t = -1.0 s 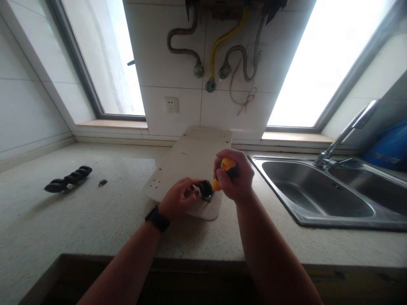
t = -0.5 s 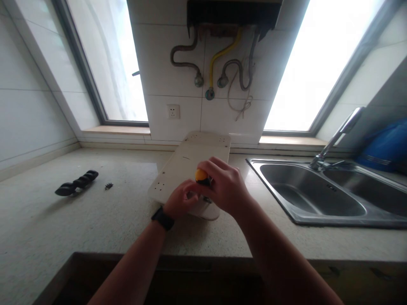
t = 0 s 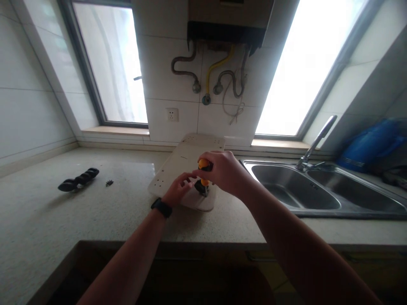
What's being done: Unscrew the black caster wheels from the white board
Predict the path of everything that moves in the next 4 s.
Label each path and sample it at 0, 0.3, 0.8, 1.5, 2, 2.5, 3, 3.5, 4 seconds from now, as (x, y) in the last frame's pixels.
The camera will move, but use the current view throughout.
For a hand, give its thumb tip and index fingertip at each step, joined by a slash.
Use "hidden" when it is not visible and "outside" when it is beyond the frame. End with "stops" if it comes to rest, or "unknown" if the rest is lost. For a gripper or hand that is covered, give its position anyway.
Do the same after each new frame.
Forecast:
orange and black screwdriver: (204, 171) (200, 175) (206, 175) (211, 173) (210, 177) (209, 176) (211, 173) stops
left hand: (194, 184)/(197, 179) (203, 191)/(205, 182) (211, 189)/(211, 189) stops
right hand: (193, 174)/(199, 171) (195, 179)/(189, 168) (199, 183)/(198, 170) (199, 177)/(209, 168) (206, 183)/(205, 170) (210, 179)/(202, 165) (206, 179)/(205, 164) (204, 179)/(209, 167) (206, 176)/(207, 164)

